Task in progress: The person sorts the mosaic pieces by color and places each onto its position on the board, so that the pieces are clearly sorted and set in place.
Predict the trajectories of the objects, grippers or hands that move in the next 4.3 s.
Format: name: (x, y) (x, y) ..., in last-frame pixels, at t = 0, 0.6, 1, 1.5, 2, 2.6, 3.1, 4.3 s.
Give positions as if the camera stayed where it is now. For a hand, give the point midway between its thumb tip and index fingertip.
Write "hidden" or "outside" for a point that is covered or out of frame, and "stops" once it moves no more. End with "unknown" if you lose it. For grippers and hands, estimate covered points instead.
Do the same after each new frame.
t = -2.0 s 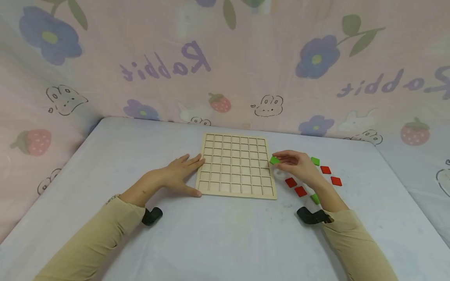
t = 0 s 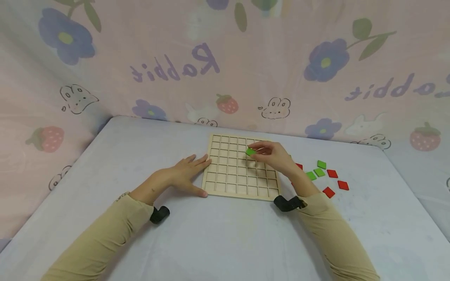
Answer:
green square tile: (250, 152) (242, 147) (236, 147) (227, 148) (220, 150) (215, 151) stops
right hand: (252, 151) (243, 147) (237, 147) (228, 149) (221, 150) (216, 151) (217, 151) (221, 148)

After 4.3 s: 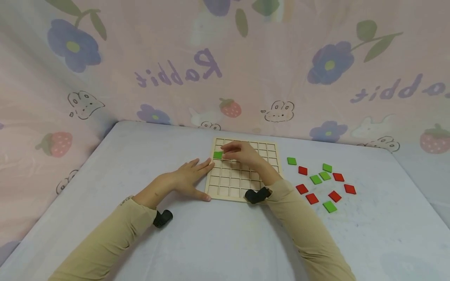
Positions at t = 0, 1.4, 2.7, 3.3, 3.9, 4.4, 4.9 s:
right hand: (224, 152) (250, 150) (272, 152) (285, 153) (292, 155) (294, 158) (295, 160)

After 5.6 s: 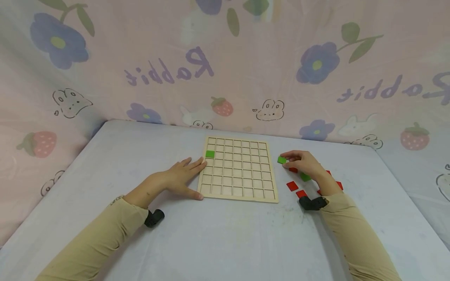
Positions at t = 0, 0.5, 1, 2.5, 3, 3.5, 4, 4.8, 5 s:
green square tile: (282, 160) (281, 159) (281, 157) (265, 152) (259, 151) (253, 150) (246, 151) (235, 150) (232, 151)
right hand: (284, 161) (285, 160) (285, 157) (268, 151) (262, 151) (255, 151) (248, 150) (237, 151) (233, 152)

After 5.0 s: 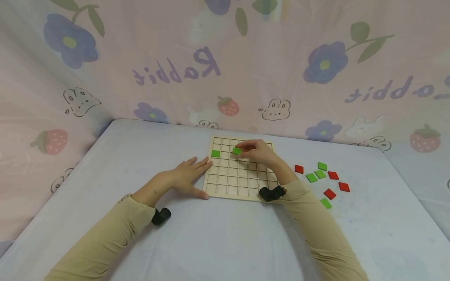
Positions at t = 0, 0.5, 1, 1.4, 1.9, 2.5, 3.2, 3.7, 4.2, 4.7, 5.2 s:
green square tile: (238, 151) (230, 151) (226, 153) stops
right hand: (238, 152) (231, 152) (227, 153) (227, 153) (227, 154) (227, 154) (236, 152) (245, 153) (254, 154) (264, 156) (274, 157)

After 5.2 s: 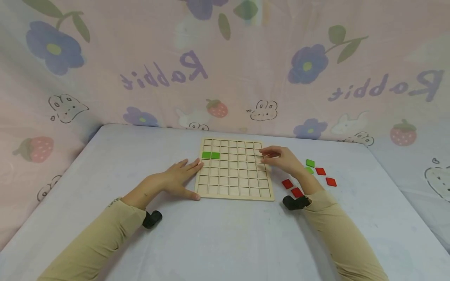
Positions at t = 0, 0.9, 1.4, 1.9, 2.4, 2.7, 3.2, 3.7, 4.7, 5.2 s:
green square tile: (300, 175) (300, 175) (300, 175) (300, 175) (300, 175) (300, 175) (300, 174) (300, 173) (285, 164) (278, 161)
right hand: (263, 156) (283, 159) (291, 164) (296, 169) (303, 173) (303, 176) (303, 177) (303, 173) (287, 164) (279, 162)

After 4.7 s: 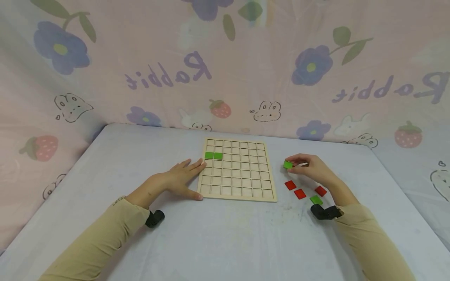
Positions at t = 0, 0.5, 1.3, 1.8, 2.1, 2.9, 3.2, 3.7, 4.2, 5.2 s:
green square tile: (288, 165) (281, 162) (265, 159) (256, 158) (251, 157) (238, 154) (233, 154) (229, 156) stops
right hand: (290, 165) (282, 163) (266, 159) (258, 158) (252, 158) (239, 155) (234, 156) (230, 156) (228, 157) (234, 156)

